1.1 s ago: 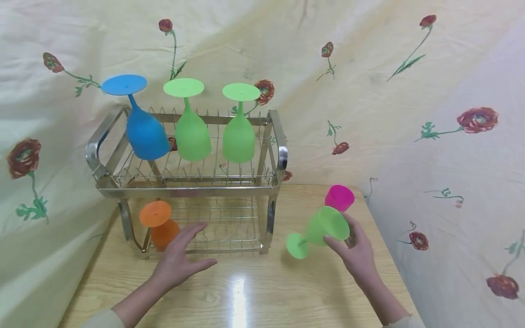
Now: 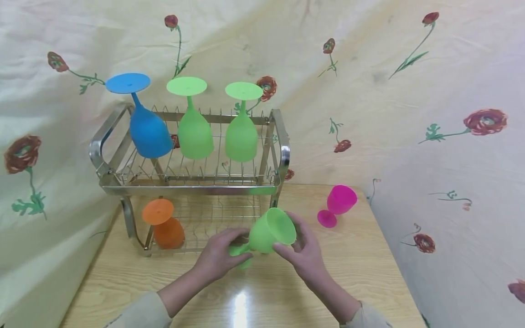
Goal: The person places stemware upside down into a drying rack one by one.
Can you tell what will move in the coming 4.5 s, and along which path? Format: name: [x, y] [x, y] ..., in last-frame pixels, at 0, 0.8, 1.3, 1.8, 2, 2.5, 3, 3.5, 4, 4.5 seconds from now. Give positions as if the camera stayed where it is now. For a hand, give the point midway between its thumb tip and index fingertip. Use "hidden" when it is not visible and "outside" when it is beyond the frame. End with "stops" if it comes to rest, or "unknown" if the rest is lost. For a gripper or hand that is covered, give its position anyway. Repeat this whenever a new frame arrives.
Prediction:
green plastic goblet: [264, 235] [240, 238] [233, 241] [232, 242] [232, 242] [235, 246] [236, 245] [235, 241] [234, 236] [231, 234]
left hand: [259, 245] [231, 246] [220, 247] [220, 246] [221, 245] [221, 240] [225, 254] [235, 244] [241, 235] [239, 232]
right hand: [288, 229] [278, 235] [264, 242] [259, 245] [258, 245] [264, 251] [263, 252] [261, 251] [259, 249] [255, 248]

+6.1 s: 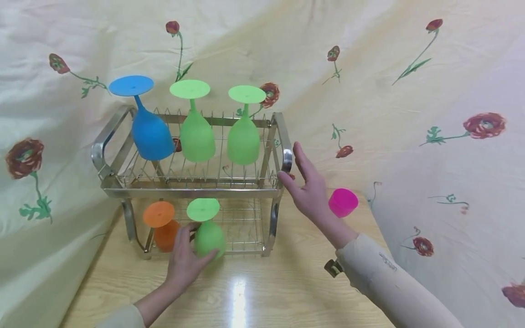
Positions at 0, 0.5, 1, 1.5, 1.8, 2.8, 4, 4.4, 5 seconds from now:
green plastic goblet: [208, 233] [205, 227] [208, 219] [205, 225] stops
left hand: [216, 238] [213, 231] [216, 223] [213, 229] [211, 231] [210, 248] [226, 255] stops
right hand: [297, 159] [294, 152] [293, 152] [293, 153] [293, 153] [302, 161] [359, 202] unknown

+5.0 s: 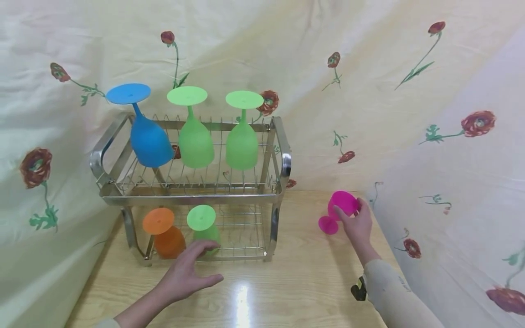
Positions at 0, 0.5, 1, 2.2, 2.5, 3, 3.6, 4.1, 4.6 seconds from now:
magenta plastic goblet: [340, 210] [340, 213] [341, 215] [293, 243] [286, 243] [271, 244] [255, 253] stops
left hand: [230, 262] [229, 264] [237, 268] [285, 253] [281, 254] [266, 255] [246, 255] stops
right hand: [357, 202] [357, 204] [364, 204] [318, 229] [309, 229] [301, 233] [286, 247] [279, 250] [283, 254]

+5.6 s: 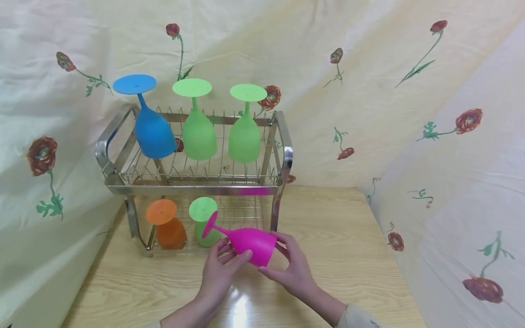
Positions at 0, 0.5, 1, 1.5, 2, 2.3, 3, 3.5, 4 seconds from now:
magenta plastic goblet: [245, 243] [242, 245] [242, 253] [233, 251] [238, 241] [244, 233] [249, 221] [245, 220] [247, 224]
left hand: [247, 244] [248, 241] [251, 249] [240, 249] [249, 244] [255, 238] [258, 224] stops
right hand: [272, 250] [268, 254] [268, 262] [266, 262] [303, 193] [300, 155] [291, 148] stops

